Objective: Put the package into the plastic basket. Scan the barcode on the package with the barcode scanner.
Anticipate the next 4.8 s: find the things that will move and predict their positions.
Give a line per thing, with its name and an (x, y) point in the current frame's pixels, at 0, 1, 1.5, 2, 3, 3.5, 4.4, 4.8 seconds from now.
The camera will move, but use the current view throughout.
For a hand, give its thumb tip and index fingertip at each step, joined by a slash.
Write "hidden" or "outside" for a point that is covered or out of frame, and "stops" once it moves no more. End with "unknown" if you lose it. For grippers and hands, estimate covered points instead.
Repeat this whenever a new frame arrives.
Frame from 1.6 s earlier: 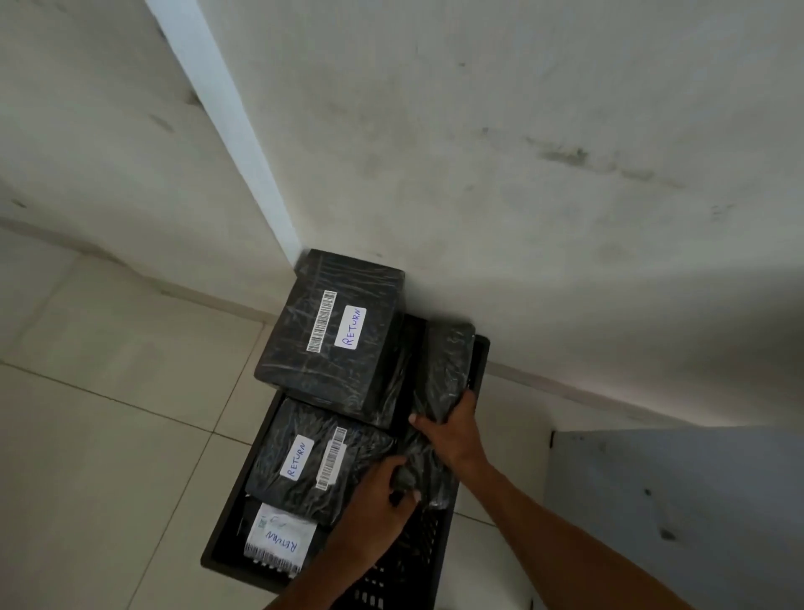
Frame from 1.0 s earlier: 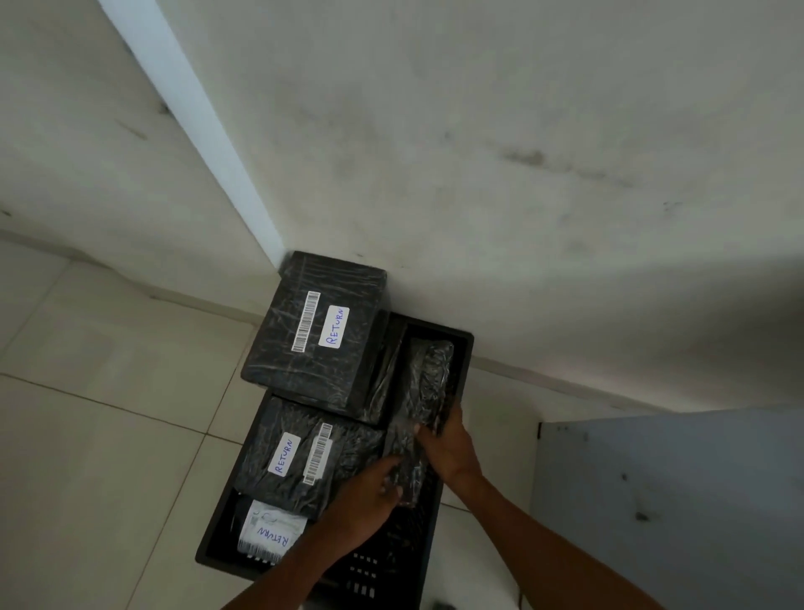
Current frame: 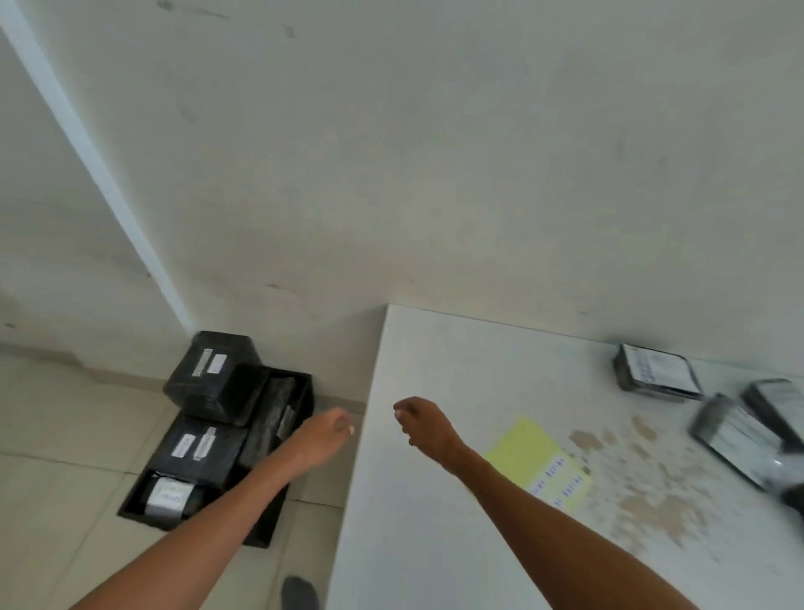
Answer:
rounded black package with white shipping label: (658, 372) (658, 372) (656, 374) (650, 422) (683, 466) stops
black barcode scanner: hidden outside outside outside outside outside (774, 469) (764, 467)
left hand: (353, 426)/(354, 420) (674, 403)/(663, 397) (662, 385)/(634, 366) (654, 438)/(632, 400) (682, 468)/(659, 424) (682, 477)/(656, 429) (679, 476)/(657, 430) (679, 475)/(649, 427)
right hand: (399, 415)/(395, 413) (711, 408)/(700, 400) (690, 401)/(687, 391) (684, 462)/(679, 456) (788, 491)/(790, 486) (777, 463)/(770, 475) (747, 450)/(741, 467) (740, 449)/(735, 469)

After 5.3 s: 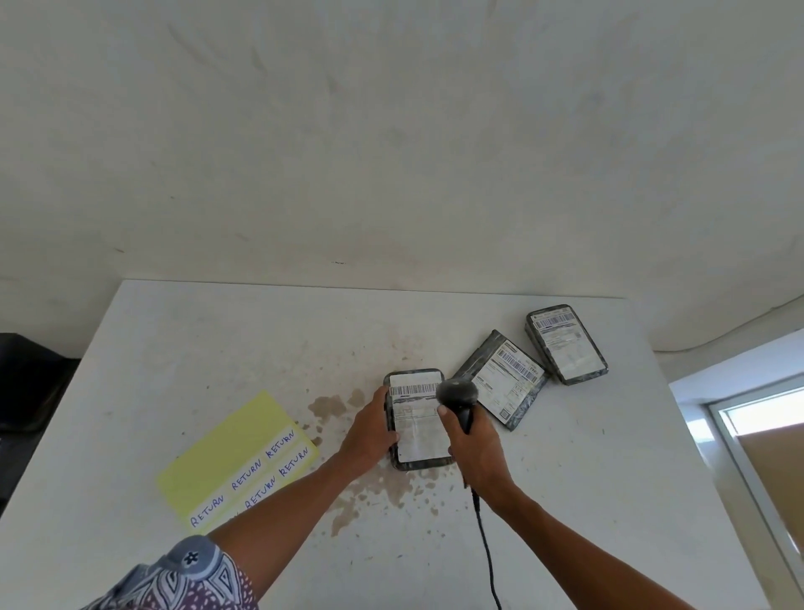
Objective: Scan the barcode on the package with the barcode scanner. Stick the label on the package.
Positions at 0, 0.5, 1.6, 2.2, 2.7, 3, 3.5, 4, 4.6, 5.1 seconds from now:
rounded black package with white shipping label: (418, 419) (407, 421) (395, 423) stops
black barcode scanner: (462, 419) (482, 443) stops
yellow label backing sheet: (237, 464) (237, 464) (265, 461) (265, 461) (263, 463) (262, 459) (282, 436) (294, 398) stops
white RETURN sticker: (207, 509) (207, 509) (207, 509) (207, 509) (207, 509) (207, 509) hidden hidden (275, 433) (271, 439)
left hand: (394, 433)/(390, 385) (380, 436)/(379, 390) (227, 476)/(190, 438) (225, 470)/(206, 429) (223, 467)/(216, 434) (208, 465)/(204, 428) (228, 436)/(235, 416) (235, 412)/(247, 405) (258, 416)/(266, 408) (261, 420)/(260, 431)
right hand: (442, 408)/(447, 414) (464, 459)/(484, 440) (272, 484)/(272, 445) (266, 477)/(267, 442) (263, 485)/(266, 441) (247, 497)/(263, 436) (233, 468)/(249, 408) (258, 426)/(270, 399) (281, 434)/(268, 419) (269, 438)/(265, 429)

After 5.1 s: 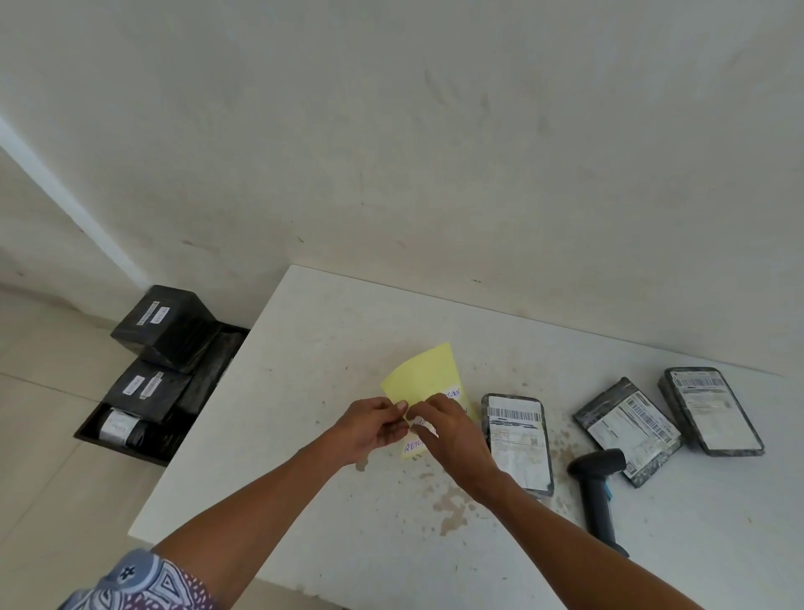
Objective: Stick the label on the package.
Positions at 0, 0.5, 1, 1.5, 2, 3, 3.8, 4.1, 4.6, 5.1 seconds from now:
rounded black package with white shipping label: (518, 444) (518, 444) (518, 444) (518, 444) (515, 441) (513, 430) (507, 423) (499, 425) stops
yellow label backing sheet: (426, 396) (409, 420) stops
white RETURN sticker: (417, 424) (440, 407) (447, 401) (495, 448) (540, 452) (531, 430) (527, 423) (517, 438) (510, 412) (498, 394)
left hand: (406, 405)/(404, 415) (371, 415)/(363, 422) (450, 401)/(451, 402) (483, 439)/(484, 438) (499, 471)/(511, 440) (498, 459)/(501, 406) (483, 421)/(477, 398) (488, 455)/(478, 396) (490, 445)/(487, 402) (483, 424)/(481, 378)
right hand: (414, 423)/(410, 414) (436, 407)/(435, 407) (449, 402)/(442, 399) (507, 450)/(508, 451) (552, 459)/(551, 459) (543, 434)/(541, 437) (539, 428)/(533, 430) (532, 435)/(523, 444) (526, 411)/(523, 412) (512, 392)/(510, 394)

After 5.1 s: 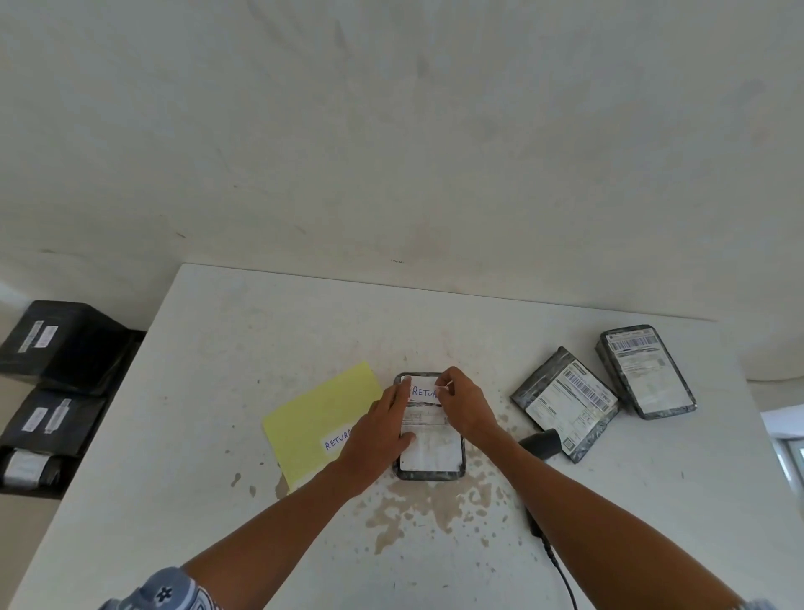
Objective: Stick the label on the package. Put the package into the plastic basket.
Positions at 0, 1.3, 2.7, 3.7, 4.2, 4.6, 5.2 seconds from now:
rounded black package with white shipping label: (430, 425) (428, 425) (230, 449) outside outside outside outside
white RETURN sticker: (425, 391) (424, 399) (206, 427) outside outside outside outside
left hand: (411, 427)/(406, 376) (407, 428)/(409, 391) (216, 449)/(210, 428) outside outside outside outside
right hand: (442, 385)/(440, 388) (433, 397)/(457, 368) (268, 434)/(256, 418) outside outside outside (33, 411)/(48, 404)

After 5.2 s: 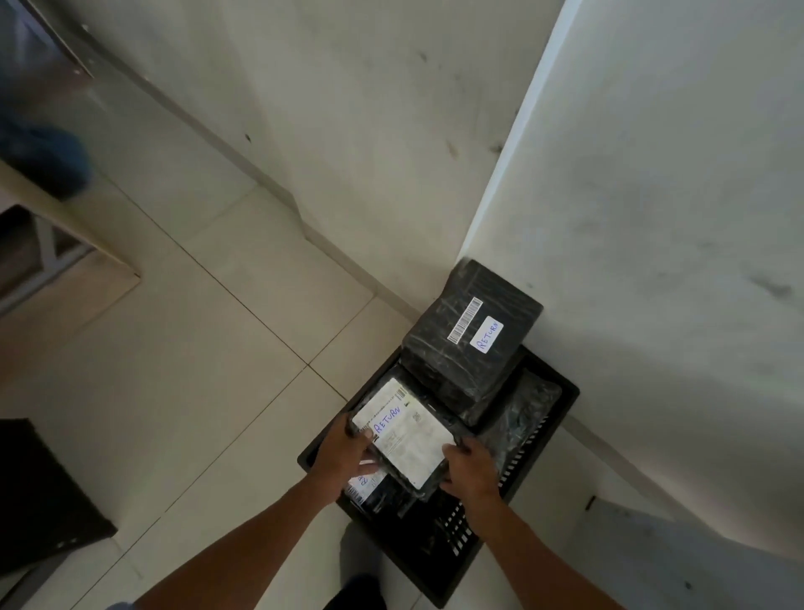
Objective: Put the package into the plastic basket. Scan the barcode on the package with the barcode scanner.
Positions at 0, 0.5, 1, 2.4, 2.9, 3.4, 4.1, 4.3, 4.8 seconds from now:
rounded black package with white shipping label: (404, 431) (407, 408) stops
white RETURN sticker: (388, 419) (390, 395) stops
left hand: (371, 435)/(367, 423) (372, 414)/(364, 410) (465, 567)/(460, 568) unknown
right hand: (445, 451)/(451, 437) (451, 437)/(452, 432) (627, 586)/(598, 585) unknown

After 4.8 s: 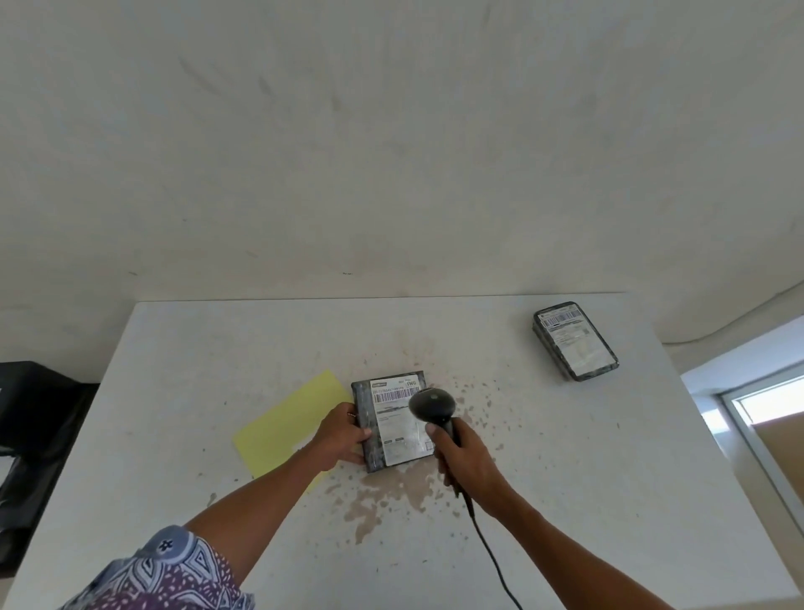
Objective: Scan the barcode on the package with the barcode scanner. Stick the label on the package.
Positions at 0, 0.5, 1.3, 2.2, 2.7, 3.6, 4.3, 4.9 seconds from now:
black barcode scanner: (441, 431) (435, 443) (435, 441) (485, 430) (478, 441) stops
yellow label backing sheet: (295, 428) (295, 428) (295, 428) (295, 428) (308, 437) (307, 431) (303, 433) (270, 432)
white RETURN sticker: (307, 445) (307, 445) (307, 445) (307, 445) (307, 445) (311, 443) (322, 436) (323, 421)
left hand: (371, 434)/(363, 418) (364, 433)/(361, 409) (364, 431)/(359, 407) (343, 423)/(354, 412) (273, 451)/(238, 429) (285, 445)/(289, 445) (284, 443)/(289, 446) (308, 411)/(314, 410)
right hand: (428, 428)/(431, 436) (420, 436)/(420, 443) (423, 429)/(426, 447) (473, 441)/(491, 429) (337, 461)/(325, 439) (294, 446)/(301, 440) (311, 438)/(310, 446) (326, 412)/(327, 416)

